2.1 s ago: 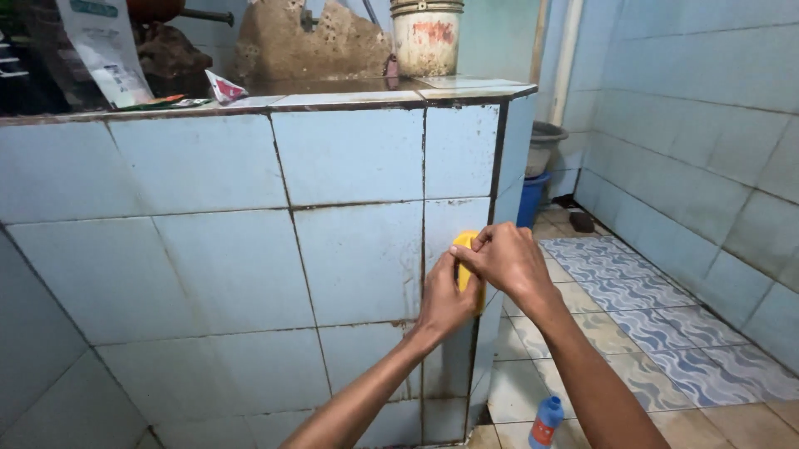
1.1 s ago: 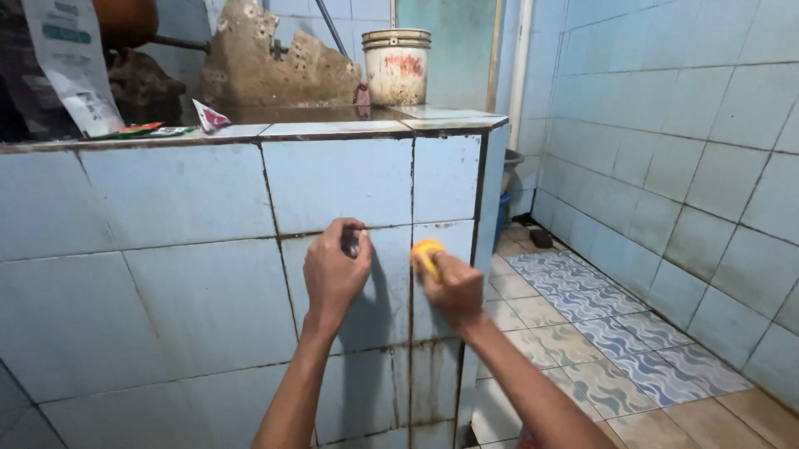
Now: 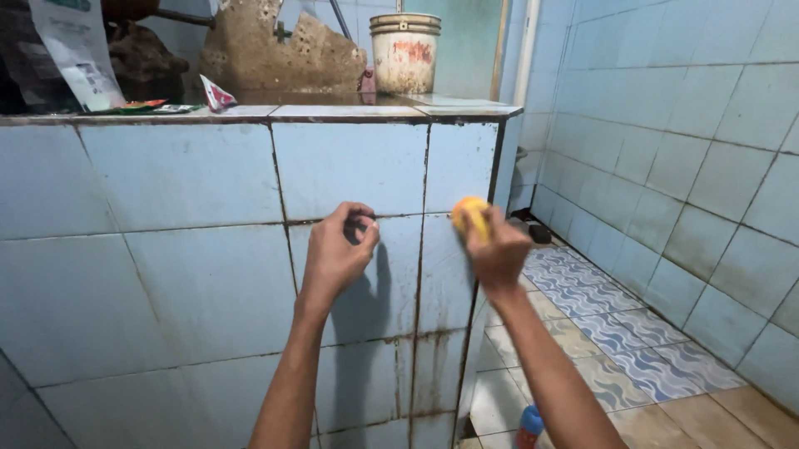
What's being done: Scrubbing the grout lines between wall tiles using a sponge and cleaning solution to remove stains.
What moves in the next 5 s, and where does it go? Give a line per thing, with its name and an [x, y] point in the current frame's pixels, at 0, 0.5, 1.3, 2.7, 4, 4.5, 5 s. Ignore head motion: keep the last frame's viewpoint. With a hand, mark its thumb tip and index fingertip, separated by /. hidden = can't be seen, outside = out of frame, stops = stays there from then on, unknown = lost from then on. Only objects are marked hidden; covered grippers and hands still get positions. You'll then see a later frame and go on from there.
yellow scrub brush: [472, 223] [491, 213] [474, 229] [493, 216] [430, 236] [437, 228] [453, 219]
right hand: [459, 216]/[478, 221] [477, 202]/[497, 209] [452, 221]/[476, 223] [475, 209]/[496, 213] [408, 237]/[431, 240] [414, 227]/[435, 232] [431, 212]/[451, 223]

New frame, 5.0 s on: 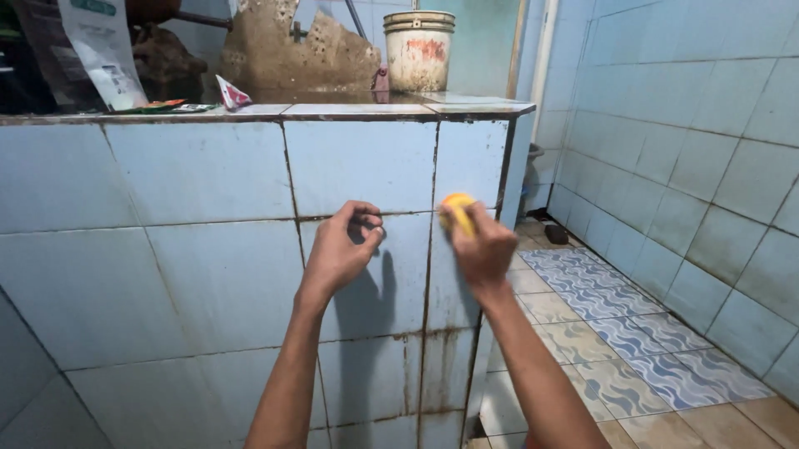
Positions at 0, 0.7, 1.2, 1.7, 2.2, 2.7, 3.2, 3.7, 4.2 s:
yellow scrub brush: [459, 218] [462, 235] [468, 245] [482, 234] [475, 230] [496, 220] [501, 219] [500, 215] [484, 221]
right hand: [437, 211]/[457, 222] [433, 233]/[458, 240] [446, 243]/[469, 254] [463, 230]/[484, 242] [452, 225]/[475, 235] [476, 215]/[498, 224] [482, 208]/[505, 220] [486, 204]/[501, 220] [469, 211]/[487, 227]

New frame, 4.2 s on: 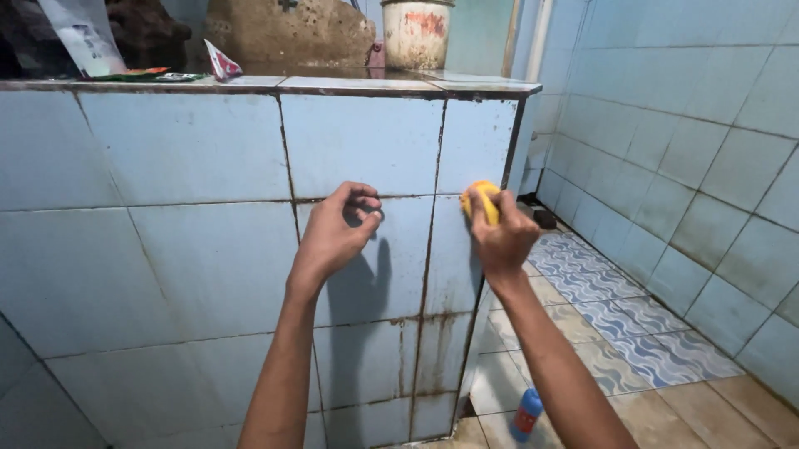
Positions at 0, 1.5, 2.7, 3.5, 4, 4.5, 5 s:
yellow scrub brush: [483, 206] [458, 207] [479, 202] [445, 217] [432, 225] [424, 222] [448, 233]
left hand: [378, 219]/[376, 197] [377, 220]/[378, 197] [373, 220]/[374, 195] [377, 220]/[378, 196] [374, 217]/[378, 192] [334, 204]/[340, 179] [320, 206]/[324, 175]
right hand: [468, 195]/[486, 211] [431, 199]/[453, 211] [455, 190]/[475, 200] [425, 211]/[449, 224] [409, 225]/[429, 235] [400, 225]/[422, 226] [427, 231]/[448, 244]

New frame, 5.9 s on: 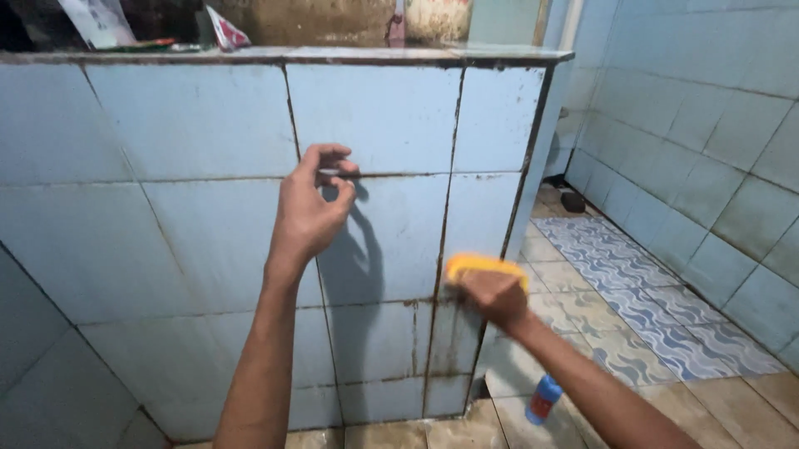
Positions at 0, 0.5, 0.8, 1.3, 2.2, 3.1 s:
yellow scrub brush: [487, 271] [491, 285] [490, 305] [487, 293] [486, 298] [489, 292]
left hand: [341, 186]/[348, 153] [344, 191]/[349, 154] [345, 190]/[345, 155] [352, 191]/[353, 154] [360, 196]/[351, 167] [358, 184]/[349, 166]
right hand: [454, 281]/[465, 284] [463, 294]/[470, 298] [457, 318]/[464, 321] [453, 305]/[457, 306] [452, 312]/[455, 312] [448, 307]/[464, 307]

